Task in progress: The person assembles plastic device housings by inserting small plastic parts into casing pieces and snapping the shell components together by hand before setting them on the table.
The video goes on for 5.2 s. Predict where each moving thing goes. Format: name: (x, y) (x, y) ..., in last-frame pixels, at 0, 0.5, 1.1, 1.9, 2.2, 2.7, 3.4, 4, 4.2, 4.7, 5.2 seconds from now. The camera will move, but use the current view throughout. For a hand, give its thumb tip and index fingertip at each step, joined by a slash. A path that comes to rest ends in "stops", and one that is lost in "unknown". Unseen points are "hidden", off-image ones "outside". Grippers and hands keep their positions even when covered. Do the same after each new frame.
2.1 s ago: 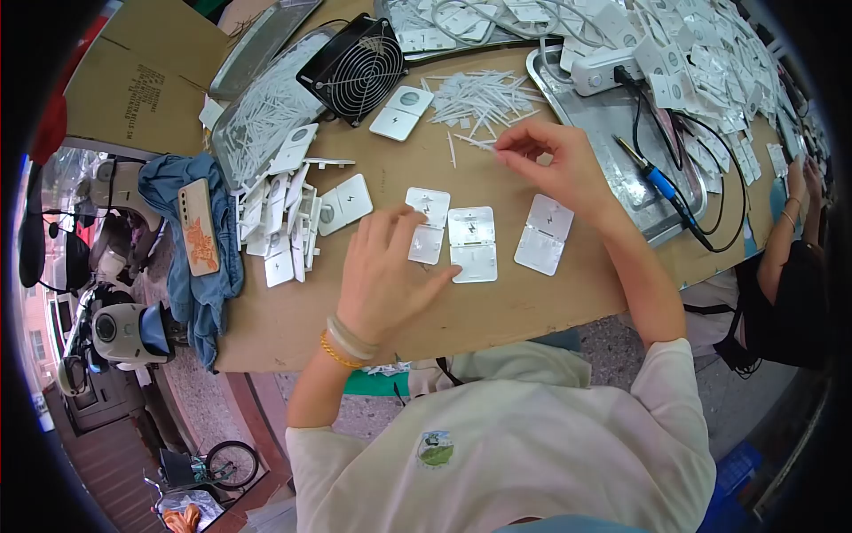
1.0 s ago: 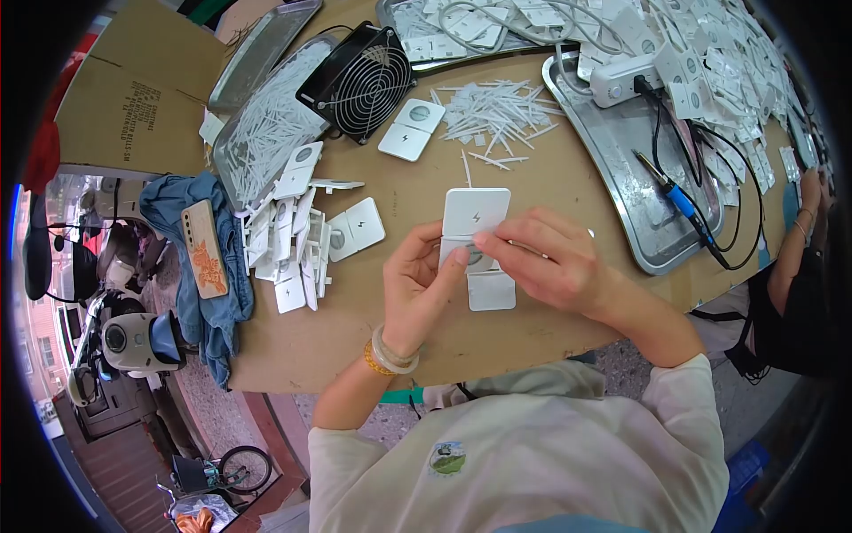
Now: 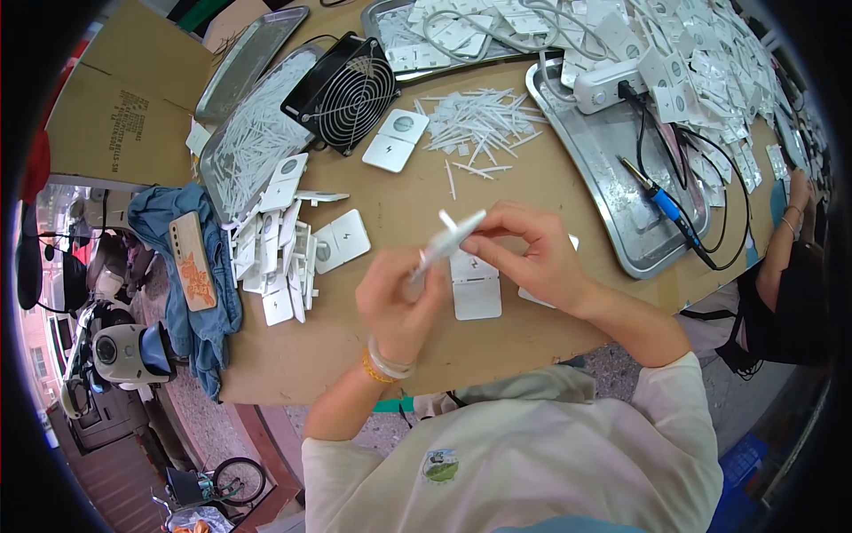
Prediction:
white plastic housing shell: (450, 241) (427, 252) (415, 234) (418, 234) (425, 245) (441, 249) (388, 223) stops
white plastic housing shell: (475, 281) (475, 281) (475, 281) (475, 281) (475, 281) (475, 281) (475, 281) (405, 212) (410, 222) (402, 271) (410, 274)
thin white plastic stick: (473, 171) (473, 171) (473, 171) (473, 171) (473, 171) (473, 171) (473, 171) (468, 169) (466, 169) (396, 272) hidden
small translucent plastic square: hidden hidden (485, 204) (460, 223) (447, 226) hidden hidden hidden hidden hidden hidden
left hand: (438, 264)/(428, 246) (417, 261)/(425, 250) (422, 252)/(427, 251) (424, 236)/(424, 208) (437, 245)/(429, 215) (441, 262)/(429, 225) (426, 260)/(395, 208) (388, 220)/(397, 193) (396, 233)/(403, 201) (375, 243)/(427, 236) (388, 250)/(435, 251)
right hand: (475, 241)/(464, 221) (470, 151)/(475, 143) (490, 209)/(472, 188) (480, 228)/(470, 210) (460, 230)/(466, 216) (460, 233)/(457, 205) (496, 263)/(488, 230) (489, 170)/(490, 166) (480, 173)/(477, 167) (438, 298)/(410, 272) (446, 292)/(420, 274)

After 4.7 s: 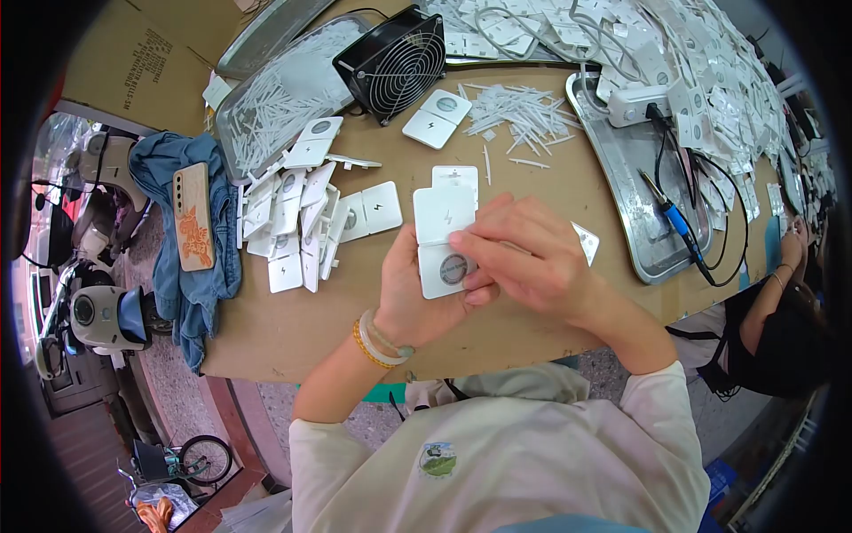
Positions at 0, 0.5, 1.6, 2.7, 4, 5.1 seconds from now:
white plastic housing shell: (446, 243) (450, 247) (473, 216) (467, 219) (447, 202) (470, 222)
left hand: (419, 211)/(479, 210) (431, 220)/(481, 227) (458, 236)/(445, 226) (441, 222)/(435, 207) (433, 215)/(429, 204) (460, 240)/(454, 223)
right hand: (482, 273)/(466, 240) (487, 270)/(468, 246) (490, 221)/(476, 204) (486, 248)/(492, 236) (507, 164)/(507, 153) (496, 212)/(484, 182)

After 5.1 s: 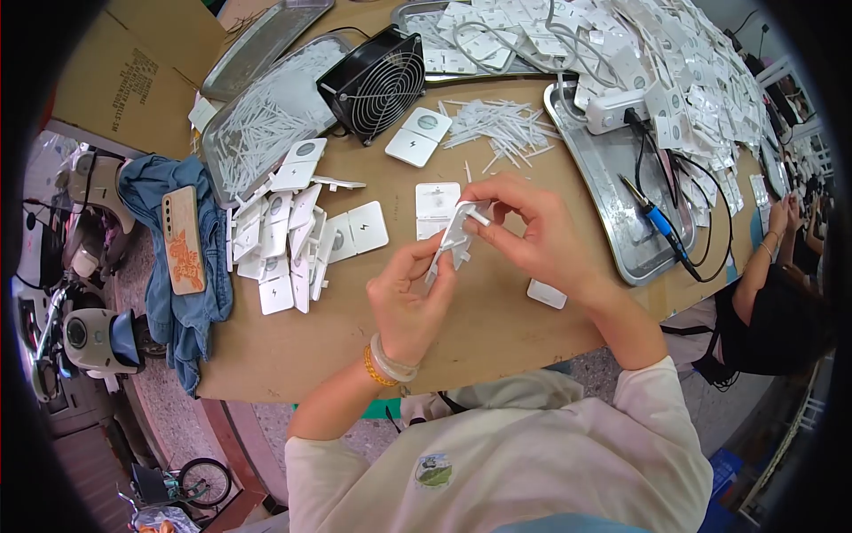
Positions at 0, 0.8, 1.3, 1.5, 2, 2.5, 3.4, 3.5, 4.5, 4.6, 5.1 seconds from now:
white plastic housing shell: (454, 239) (457, 260) (458, 261) (504, 239) (493, 228) (483, 241) (459, 246) (458, 246) (456, 231) (451, 219) (467, 234)
left hand: (446, 257)/(439, 240) (449, 272)/(435, 256) (451, 275)/(439, 254) (482, 275)/(446, 201) (466, 272)/(469, 238) (485, 274)/(470, 252) (458, 250)/(448, 239) (457, 250)/(448, 241) (420, 229)/(416, 229) (422, 226)/(418, 212) (449, 238)/(426, 205)
right hand: (479, 227)/(466, 199) (489, 238)/(480, 216) (485, 239)/(472, 215) (520, 226)/(506, 204) (535, 214)/(537, 206) (513, 234)/(500, 206) (482, 244)/(478, 226) (480, 245)/(478, 228) (485, 247)/(464, 180) (485, 243)/(464, 171) (483, 227)/(466, 202)

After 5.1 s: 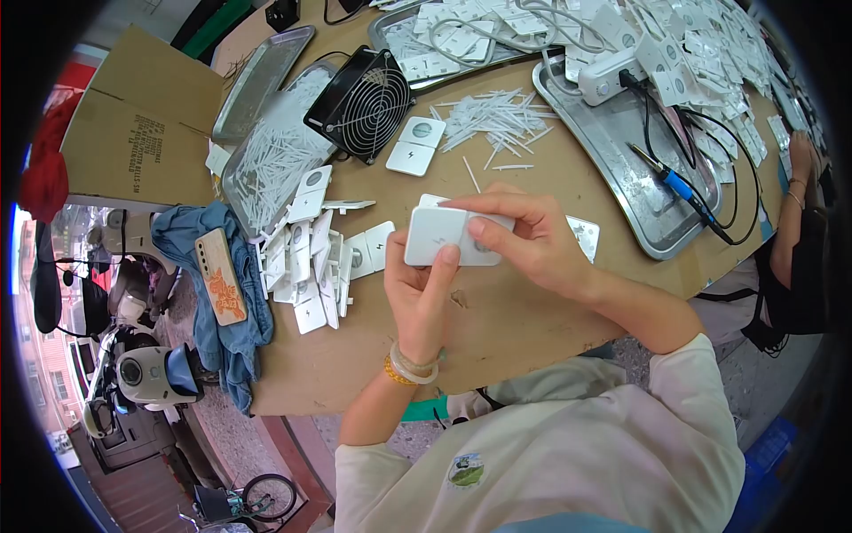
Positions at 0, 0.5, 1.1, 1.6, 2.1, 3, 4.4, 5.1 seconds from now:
white plastic housing shell: (461, 237) (465, 255) (454, 241) (502, 256) (485, 246) (484, 237) stops
white plastic housing shell: (415, 147) (415, 147) (415, 147) (415, 147) (415, 147) (415, 147) (418, 196) (472, 213)
left hand: (446, 244)/(423, 215) (465, 266)/(433, 242) (452, 255)/(424, 238) (486, 286)/(503, 249) (499, 285)/(512, 245) (481, 235)/(485, 200) (420, 223)/(409, 191) (448, 242)/(463, 198)
right hand: (473, 229)/(453, 207) (487, 249)/(463, 238) (490, 222)/(476, 197) unknown

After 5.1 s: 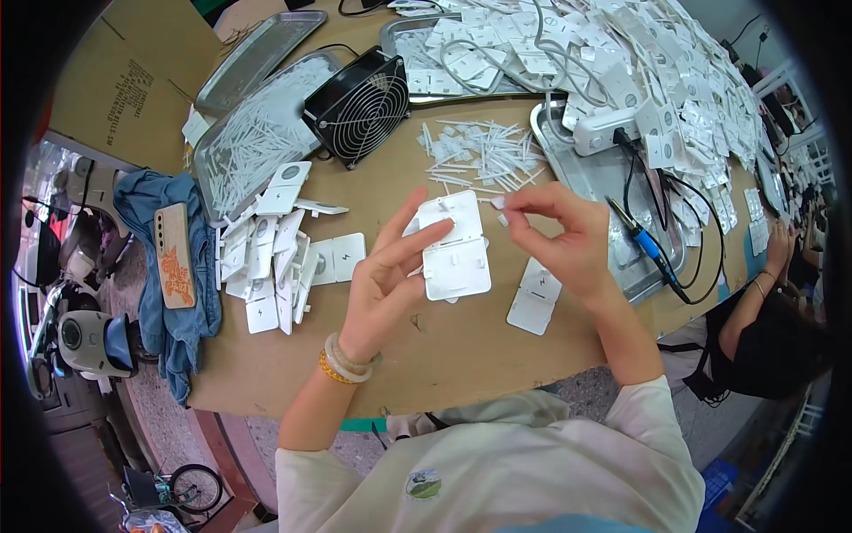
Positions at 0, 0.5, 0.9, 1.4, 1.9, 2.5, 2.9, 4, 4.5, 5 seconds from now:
white plastic housing shell: (454, 244) (434, 241) (404, 226) (428, 240) (385, 224) (403, 236) (437, 250) (448, 269) (433, 263) (444, 293)
thin white plastic stick: hidden hidden (543, 195) (543, 195) (543, 195) (543, 195) (543, 195) (543, 195) (539, 189) (508, 212)
small translucent plastic square: (499, 203) (510, 235) (516, 253) (495, 319) (467, 390) (467, 390) hidden hidden hidden hidden
left hand: (426, 269)/(451, 229) (423, 256)/(406, 204) (389, 233)/(384, 206) (414, 244)/(414, 221) (366, 226)/(367, 201) (385, 233)/(388, 207) (423, 251)/(427, 225) (446, 272)/(442, 239) (427, 256)/(425, 239) (426, 265)/(474, 268)
right hand: (511, 217)/(511, 202) (493, 215)/(493, 198) (535, 249)/(528, 242) (507, 245)/(500, 231) (509, 288)/(498, 280) (495, 399)/(478, 394) (486, 325)/(484, 319) (462, 254)/(466, 227) (547, 193)/(554, 191) (463, 264)/(465, 244)

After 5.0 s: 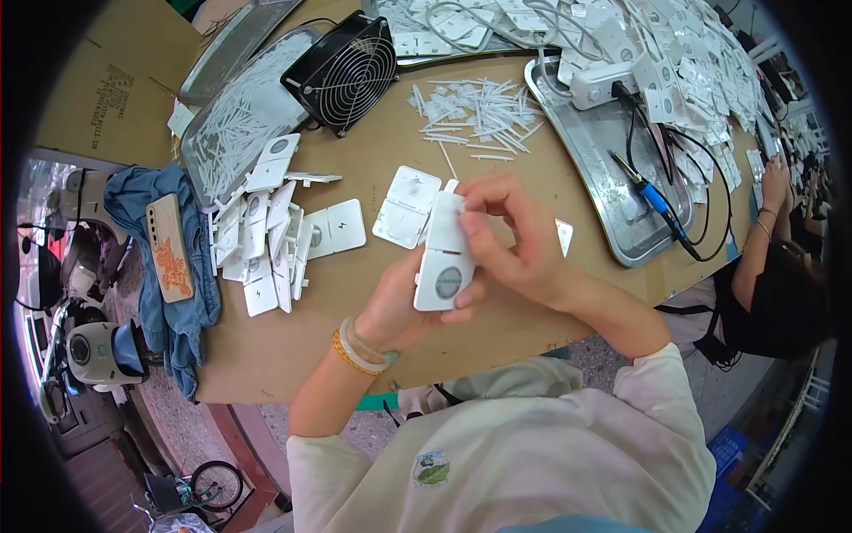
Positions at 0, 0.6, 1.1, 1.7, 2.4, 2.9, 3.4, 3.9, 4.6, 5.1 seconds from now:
white plastic housing shell: (447, 251) (461, 209) (460, 211) (442, 211) (447, 229) (462, 243) (463, 254) (467, 259) (475, 266) (441, 291)
thin white plastic stick: (509, 166) (453, 209) hidden hidden hidden hidden hidden hidden hidden hidden
left hand: (426, 223)/(478, 224) (446, 230)/(444, 192) (441, 232)/(440, 197) (427, 222)/(423, 200) (449, 242)/(423, 205) (471, 254)/(460, 227) (464, 270)/(451, 244) (471, 271)/(456, 253) (472, 278)/(462, 263) (461, 281)/(443, 276)
right hand: (466, 218)/(466, 195) (493, 240)/(478, 212) (486, 254)/(472, 219) (476, 214)/(461, 181) (479, 230)/(455, 187) (501, 239)/(464, 209) (488, 254)/(484, 235) (494, 258)/(491, 245) (499, 264)/(497, 253) (492, 272)/(487, 251)

